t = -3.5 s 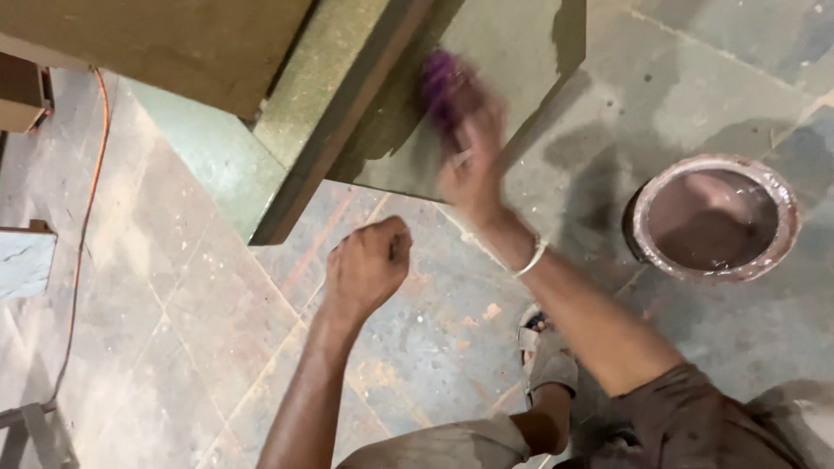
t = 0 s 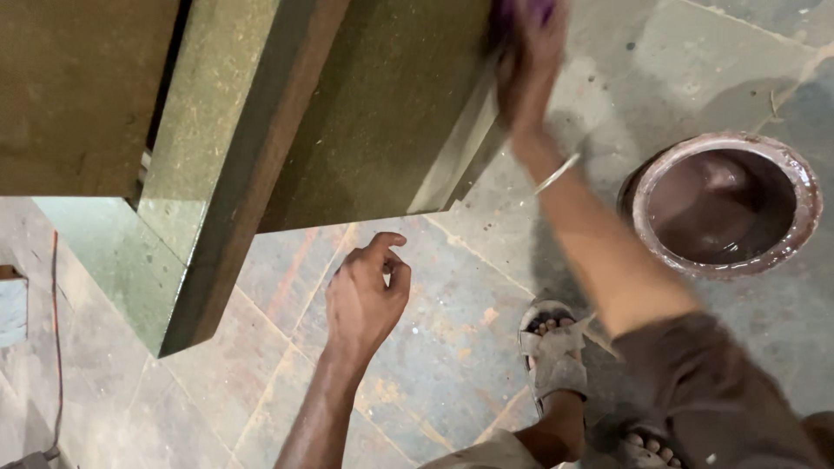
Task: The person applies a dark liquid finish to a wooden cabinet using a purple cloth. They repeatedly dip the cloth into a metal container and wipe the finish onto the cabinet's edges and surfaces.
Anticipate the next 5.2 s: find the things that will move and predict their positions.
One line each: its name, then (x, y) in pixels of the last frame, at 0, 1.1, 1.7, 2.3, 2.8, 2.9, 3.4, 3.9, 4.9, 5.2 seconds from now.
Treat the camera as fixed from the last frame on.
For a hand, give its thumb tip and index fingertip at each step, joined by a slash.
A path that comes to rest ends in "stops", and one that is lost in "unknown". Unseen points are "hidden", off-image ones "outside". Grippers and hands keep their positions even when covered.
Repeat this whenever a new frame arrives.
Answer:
purple cloth: (524, 13) (422, 193) (493, 107) (531, 152) (625, 193) (643, 201) (770, 188) (482, 195) (557, 19) (475, 141)
left hand: (398, 266)/(401, 242) (412, 252)/(418, 238) (419, 260)/(429, 236) (475, 264)/(481, 243) (511, 262)/(516, 235) (511, 261)/(515, 233) (494, 260)/(500, 236) (473, 271)/(471, 272) (467, 262)/(478, 249) (469, 251)/(482, 230)
right hand: (526, 62)/(518, 17) (425, 198)/(432, 181) (489, 140)/(500, 102) (548, 167)/(543, 157) (634, 199)/(623, 188) (644, 198)/(620, 179) (764, 172)/(755, 174) (492, 203)/(484, 185) (555, 39)/(575, 6) (480, 148)/(487, 125)

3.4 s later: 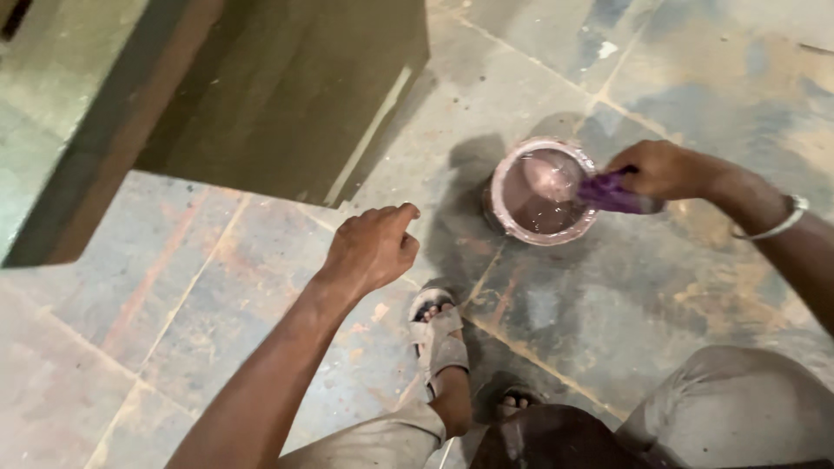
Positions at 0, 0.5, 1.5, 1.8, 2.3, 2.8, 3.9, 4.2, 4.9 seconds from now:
purple cloth: (614, 194) (393, 188) (461, 48) (387, 142) (427, 80) (379, 158) (235, 55) (366, 116) (364, 54)
left hand: (406, 238)/(411, 218) (383, 255)/(381, 258) (378, 245)/(390, 233) (381, 232)/(394, 213) (380, 236)/(386, 225) (435, 244)/(442, 228) (493, 283)/(514, 264) (477, 252)/(510, 229) (527, 251)/(544, 240)
right hand: (610, 181)/(604, 184) (403, 195)/(395, 179) (459, 64)/(476, 39) (392, 148)/(399, 127) (425, 93)/(445, 71) (374, 168)/(388, 144) (234, 120)/(227, 62) (354, 147)/(372, 109) (347, 111)/(366, 51)

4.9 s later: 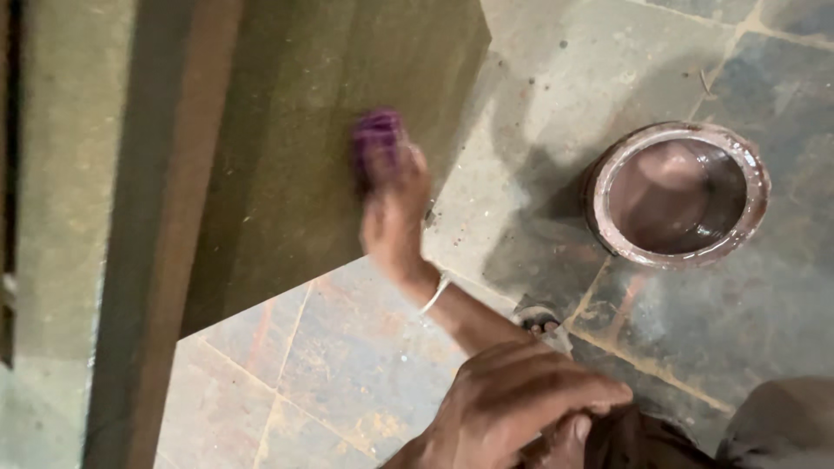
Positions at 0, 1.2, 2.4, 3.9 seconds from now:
purple cloth: (377, 143) (404, 23) (454, 10) (631, 232)
left hand: (591, 411)/(612, 390) (437, 309)/(437, 301) (476, 332)/(478, 296) (576, 279)/(554, 249)
right hand: (378, 198)/(377, 146) (395, 114)/(395, 45) (442, 61)/outside (610, 209)/(593, 206)

